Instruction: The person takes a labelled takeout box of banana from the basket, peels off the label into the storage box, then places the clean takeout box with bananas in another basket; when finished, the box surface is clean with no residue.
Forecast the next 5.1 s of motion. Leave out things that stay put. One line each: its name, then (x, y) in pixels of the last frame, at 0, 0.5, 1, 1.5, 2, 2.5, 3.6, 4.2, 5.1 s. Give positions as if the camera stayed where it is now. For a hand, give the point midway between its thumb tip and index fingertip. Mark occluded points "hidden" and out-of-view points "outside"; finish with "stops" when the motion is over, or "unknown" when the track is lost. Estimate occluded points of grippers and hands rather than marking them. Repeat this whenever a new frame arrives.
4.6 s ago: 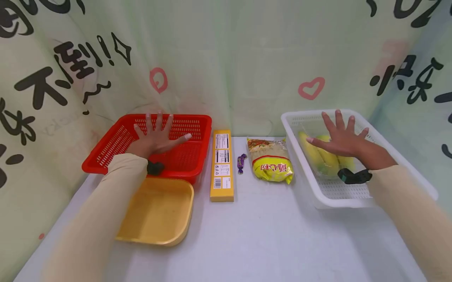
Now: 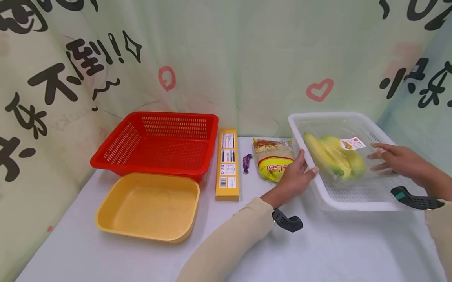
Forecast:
clear plastic takeout box of bananas: (339, 153) (341, 150) (343, 142) (331, 144) (316, 151) (305, 164) (290, 179) (282, 189) (274, 208)
white banana label sticker: (352, 143) (357, 140) (361, 131) (346, 130) (329, 137) (316, 146) (298, 163) (288, 174) (278, 194)
left hand: (314, 157) (311, 156) (291, 142) (279, 131) (269, 118) (266, 127) (251, 146) (244, 164) (234, 188)
right hand: (376, 148) (379, 145) (382, 134) (367, 130) (350, 133) (337, 140) (320, 150) (308, 156) (293, 172)

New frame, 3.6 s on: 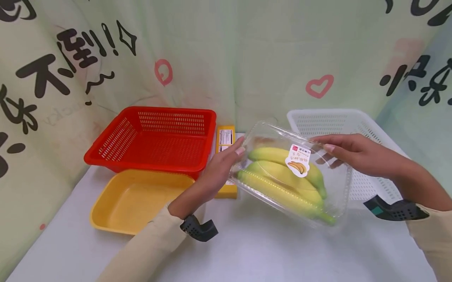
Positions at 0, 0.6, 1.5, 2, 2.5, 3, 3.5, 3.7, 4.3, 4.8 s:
clear plastic takeout box of bananas: (290, 177) (281, 187) (273, 206) (268, 219) (265, 225) (257, 235) stops
white banana label sticker: (298, 161) (288, 172) (277, 192) (274, 203) (268, 212) (261, 223) (261, 221) stops
left hand: (250, 143) (243, 161) (233, 186) (230, 198) (225, 207) (221, 213) stops
right hand: (320, 148) (307, 154) (292, 170) (288, 179) (282, 186) (276, 197) (274, 193) (274, 190) (268, 196) (262, 202)

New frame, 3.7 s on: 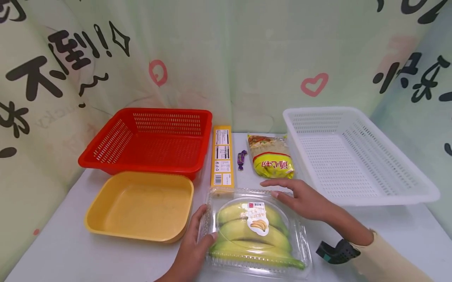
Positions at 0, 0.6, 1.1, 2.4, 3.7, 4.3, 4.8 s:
white banana label sticker: (258, 219) (258, 219) (258, 219) (261, 220) (274, 204) (250, 197) (221, 198)
right hand: (270, 189) (265, 195) (259, 201) (262, 205) (273, 193) (252, 187) (225, 189)

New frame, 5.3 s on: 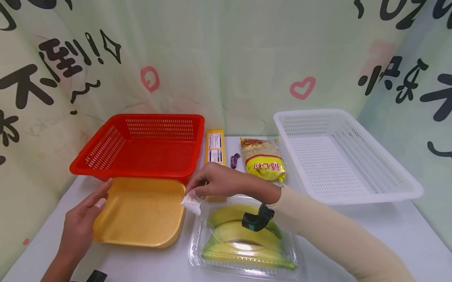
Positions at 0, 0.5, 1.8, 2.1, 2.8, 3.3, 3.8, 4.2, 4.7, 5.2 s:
white banana label sticker: (191, 203) (179, 202) (176, 210) stops
left hand: (118, 186) (109, 197) (116, 210) (115, 209) (113, 207) (116, 197) (140, 197) (155, 200) (175, 208) (198, 225)
right hand: (196, 194) (186, 191) (181, 190) (183, 187) (204, 178) (226, 175) (241, 179) (260, 183) (280, 193) (294, 210)

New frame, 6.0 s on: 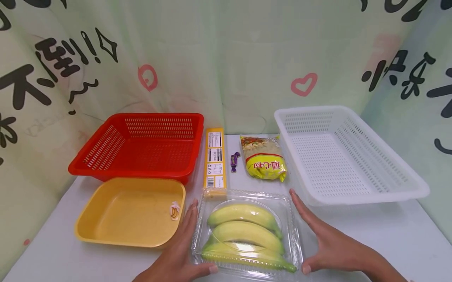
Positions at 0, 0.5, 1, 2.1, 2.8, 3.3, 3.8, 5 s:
clear plastic takeout box of bananas: (246, 233) (246, 233) (243, 229) (227, 200) (204, 165) (192, 153) (176, 146) (154, 140)
left hand: (214, 231) (215, 229) (211, 228) (195, 199) (170, 167) (159, 156) (146, 147) (124, 140)
right hand: (302, 225) (298, 226) (295, 222) (282, 192) (255, 157) (242, 147) (227, 140) (197, 133)

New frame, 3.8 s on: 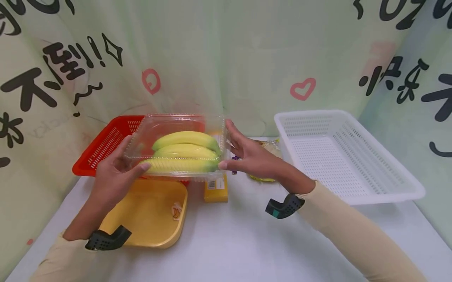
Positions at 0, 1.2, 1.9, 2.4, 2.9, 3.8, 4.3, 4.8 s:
clear plastic takeout box of bananas: (179, 146) (157, 141) (150, 143) (151, 144) (151, 144) (153, 147) (156, 152) hidden
left hand: (150, 148) (128, 141) (125, 146) (128, 146) (129, 147) (136, 152) (138, 157) unknown
right hand: (229, 141) (199, 135) (188, 140) (188, 140) (188, 141) (187, 146) (189, 146) unknown

